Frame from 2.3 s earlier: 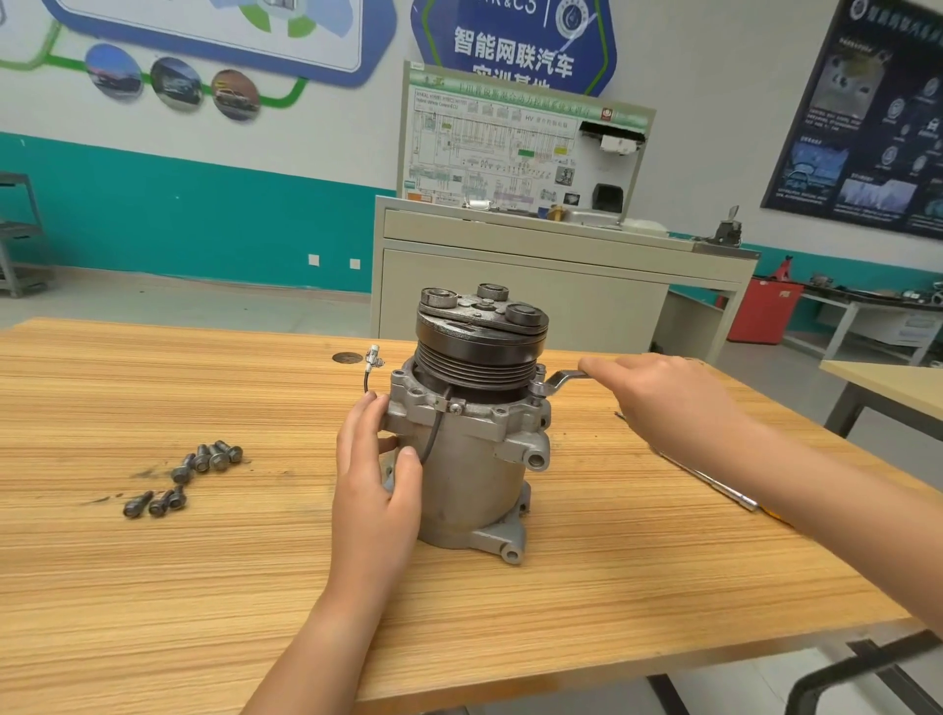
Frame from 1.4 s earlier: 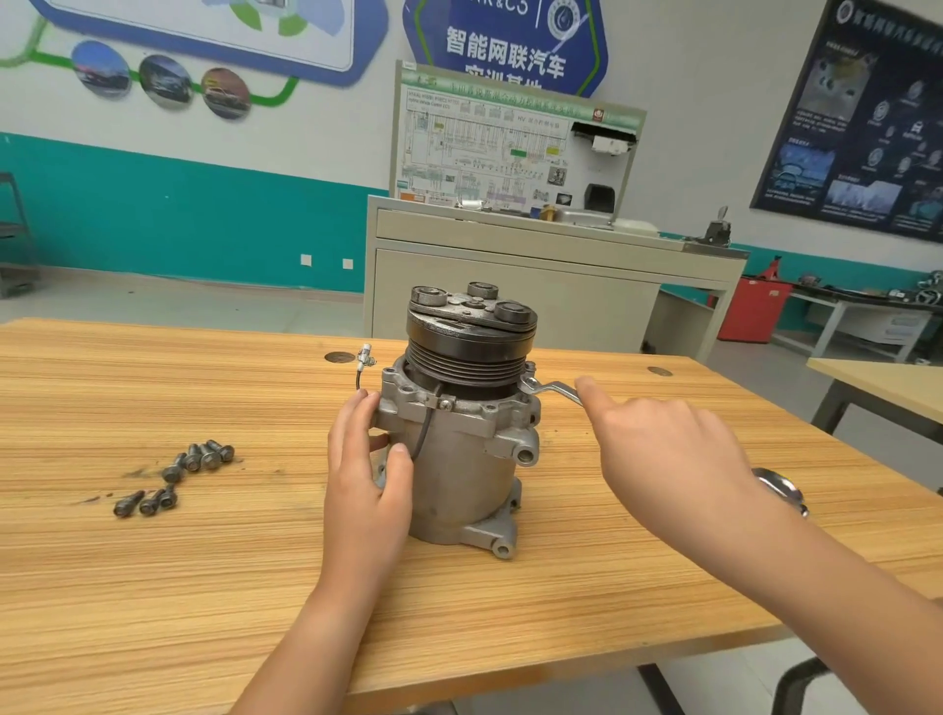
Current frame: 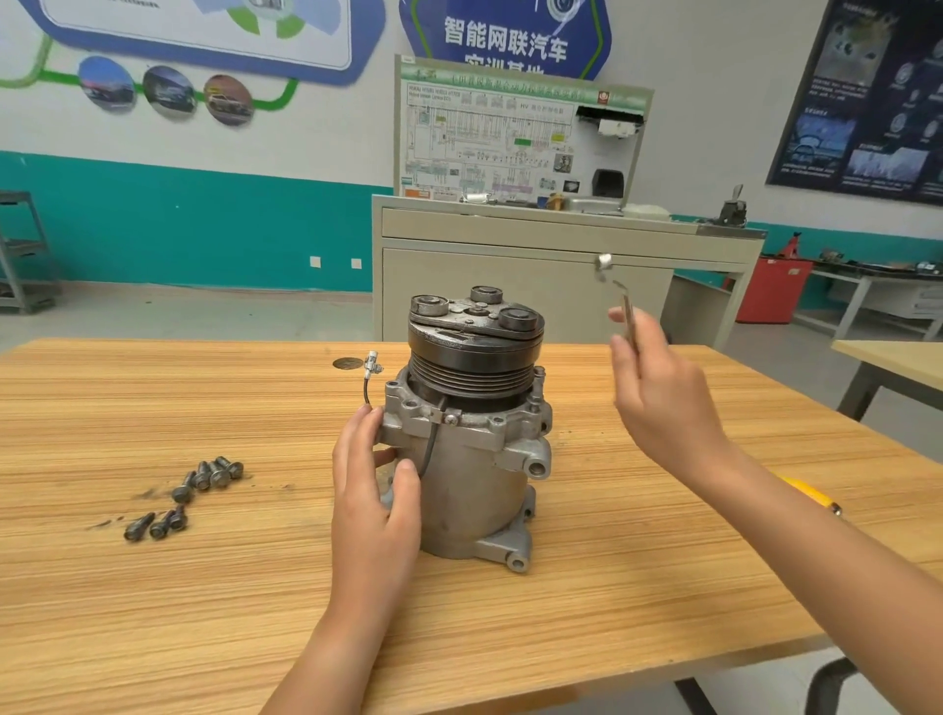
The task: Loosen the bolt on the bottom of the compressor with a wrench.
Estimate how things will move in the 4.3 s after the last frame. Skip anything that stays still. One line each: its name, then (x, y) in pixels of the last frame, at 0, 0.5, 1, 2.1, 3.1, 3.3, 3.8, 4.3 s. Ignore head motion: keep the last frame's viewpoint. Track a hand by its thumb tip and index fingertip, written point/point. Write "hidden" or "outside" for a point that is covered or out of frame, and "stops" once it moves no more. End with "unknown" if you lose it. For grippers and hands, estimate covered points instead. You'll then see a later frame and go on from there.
silver offset ring wrench: (631, 327) (670, 442) (662, 421) (558, 357) (661, 426) (667, 408) (602, 364) (645, 412)
right hand: (605, 341)/(599, 318) (651, 429)/(591, 345) (605, 412)/(575, 352) (553, 353)/(537, 337) (630, 411)/(573, 343) (601, 403)/(578, 358) (607, 369)/(579, 356) (613, 409)/(597, 366)

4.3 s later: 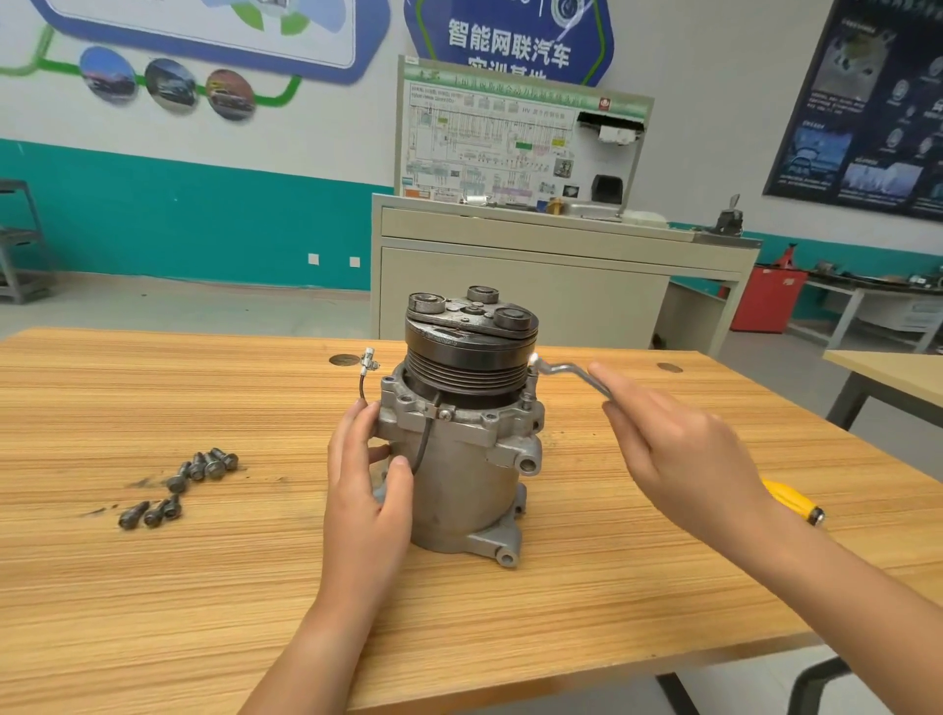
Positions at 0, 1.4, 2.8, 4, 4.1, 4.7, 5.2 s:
silver offset ring wrench: (634, 413) (594, 364) (562, 427) (621, 481) (615, 469) (590, 434) (664, 455)
short dark bolt: (529, 397) hidden (96, 525) (140, 511) stops
left hand: (395, 449)/(385, 397) (393, 448)/(381, 393) (91, 528)/(95, 519) (440, 453)/(407, 405) (438, 453)/(415, 411) (454, 464)/(424, 431) (484, 421)/(413, 334)
right hand: (603, 409)/(589, 367) (594, 375)/(575, 362) (530, 404)/(526, 406) (602, 440)/(589, 467) (595, 425)/(582, 453) (557, 402)/(548, 423) (610, 432)/(579, 388)

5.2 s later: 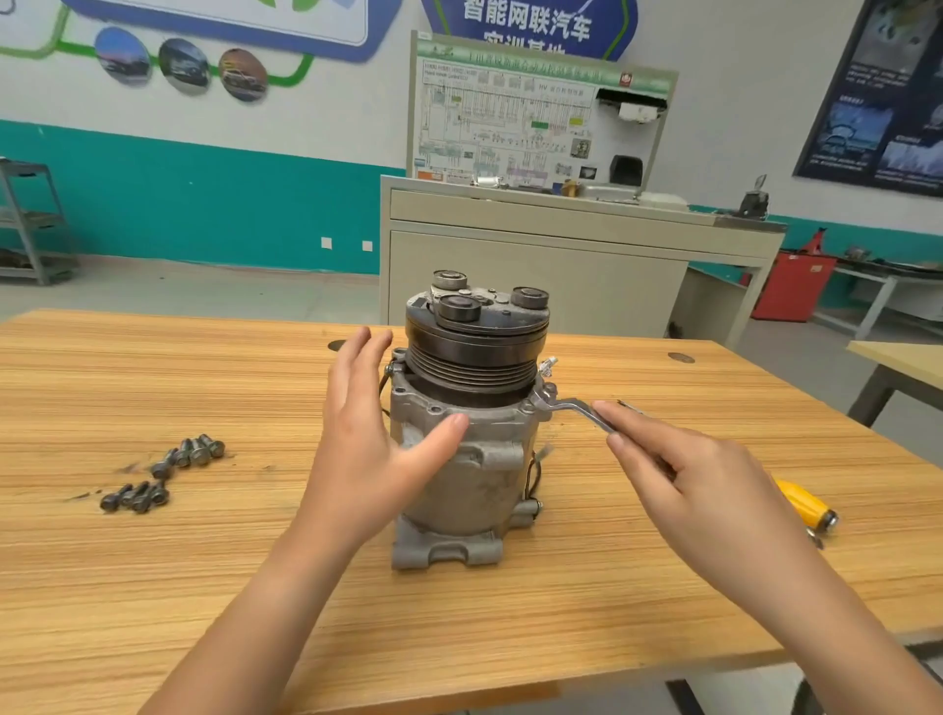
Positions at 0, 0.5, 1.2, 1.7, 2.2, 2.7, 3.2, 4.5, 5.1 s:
silver offset ring wrench: (656, 457) (660, 467) (589, 356) (669, 451) (662, 412) (656, 339) (664, 459) (676, 375) (668, 447)
left hand: (464, 416)/(394, 322) (457, 440)/(395, 366) (449, 444)/(392, 365) (448, 440)/(392, 360) (450, 442)/(393, 362) (448, 441)/(395, 363) (450, 441)/(397, 362) (453, 444)/(399, 364) (454, 453)/(394, 369)
right hand: (598, 431)/(567, 382) (621, 461)/(560, 349) (593, 355)/(578, 338) (640, 435)/(574, 348) (629, 428)/(578, 366) (625, 347)/(627, 311) (651, 449)/(576, 359) (653, 385)/(619, 314) (634, 446)/(590, 363)

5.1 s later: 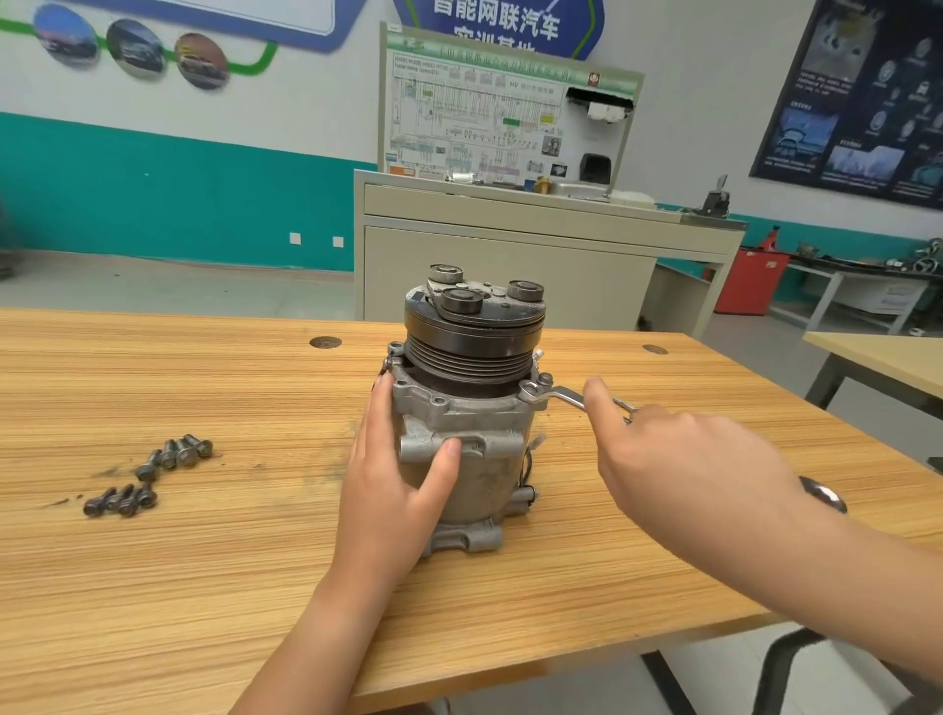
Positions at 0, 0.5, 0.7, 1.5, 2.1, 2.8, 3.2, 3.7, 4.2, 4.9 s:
silver offset ring wrench: (660, 429) (633, 369) (570, 345) (660, 431) (654, 425) (649, 421) (612, 360) (625, 347) (650, 433) (648, 434)
left hand: (456, 442)/(392, 361) (454, 444)/(396, 373) (442, 454)/(392, 377) (439, 455)/(427, 422) (444, 448)/(433, 396) (435, 444)/(428, 385) (440, 454)/(409, 377) (439, 453)/(418, 382) stops
right hand: (628, 429)/(585, 351) (629, 392)/(583, 358) (616, 362)/(574, 348) (654, 430)/(583, 362) (620, 422)/(569, 347) (631, 423)/(552, 343) (645, 383)/(606, 361) (610, 359)/(607, 322) (636, 415)/(578, 344) (630, 438)/(574, 355)

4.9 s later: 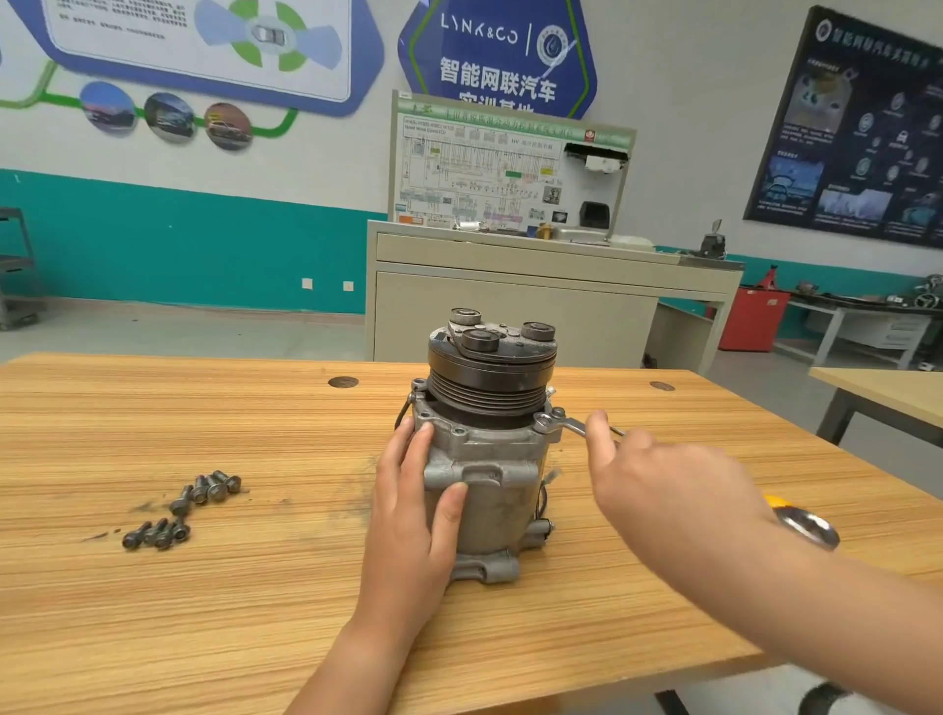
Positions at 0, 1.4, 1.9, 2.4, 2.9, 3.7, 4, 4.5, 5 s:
silver offset ring wrench: (663, 464) (662, 465) (671, 431) (568, 377) (686, 440) (656, 412) (573, 389) (679, 452) (664, 462)
left hand: (462, 481)/(444, 422) (461, 485)/(447, 429) (467, 484)/(447, 431) (467, 486)/(457, 450) stops
right hand: (646, 469)/(589, 391) (638, 458)/(587, 402) (646, 423)/(557, 367) (575, 384)/(568, 377) (628, 424)/(589, 372) (630, 415)/(575, 377) (577, 387)/(547, 366) (631, 439)/(590, 389) (657, 464)/(584, 384)

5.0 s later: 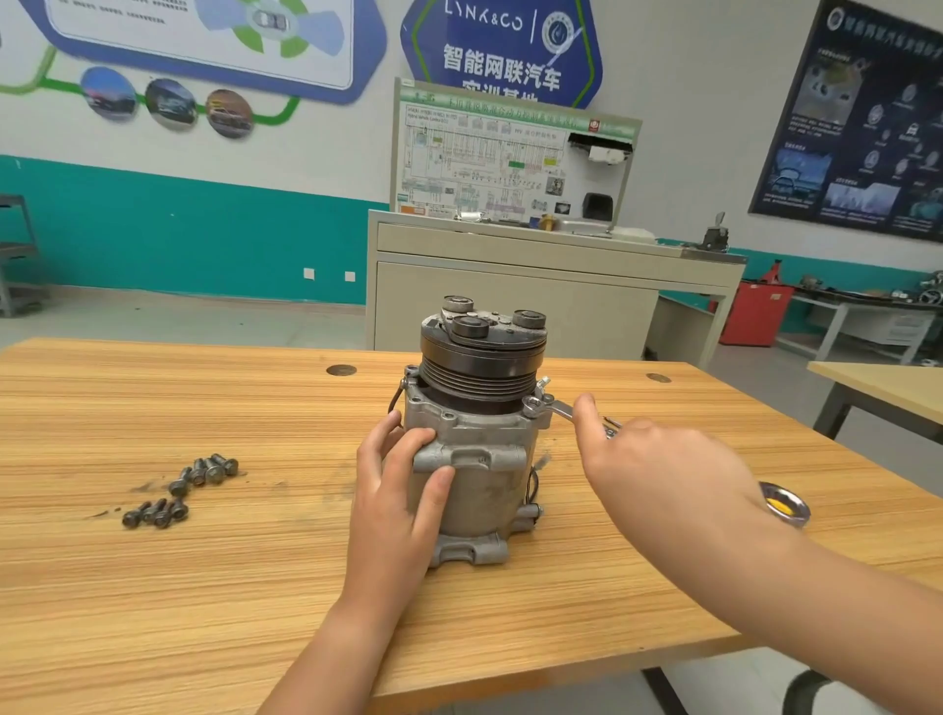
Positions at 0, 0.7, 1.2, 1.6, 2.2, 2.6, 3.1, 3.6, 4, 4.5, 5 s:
silver offset ring wrench: (645, 447) (655, 437) (619, 383) (623, 362) (650, 447) (654, 409) (579, 350) (659, 444) (653, 421) (579, 362) (669, 458)
right hand: (639, 449)/(570, 370) (652, 437)/(564, 364) (609, 386)/(563, 361) (600, 364)/(597, 346) (641, 440)/(589, 388) (625, 411)/(580, 375) (584, 365)/(562, 336) (626, 435)/(579, 374) (625, 415)/(576, 369) (598, 373)/(580, 366) (621, 431)/(586, 388)

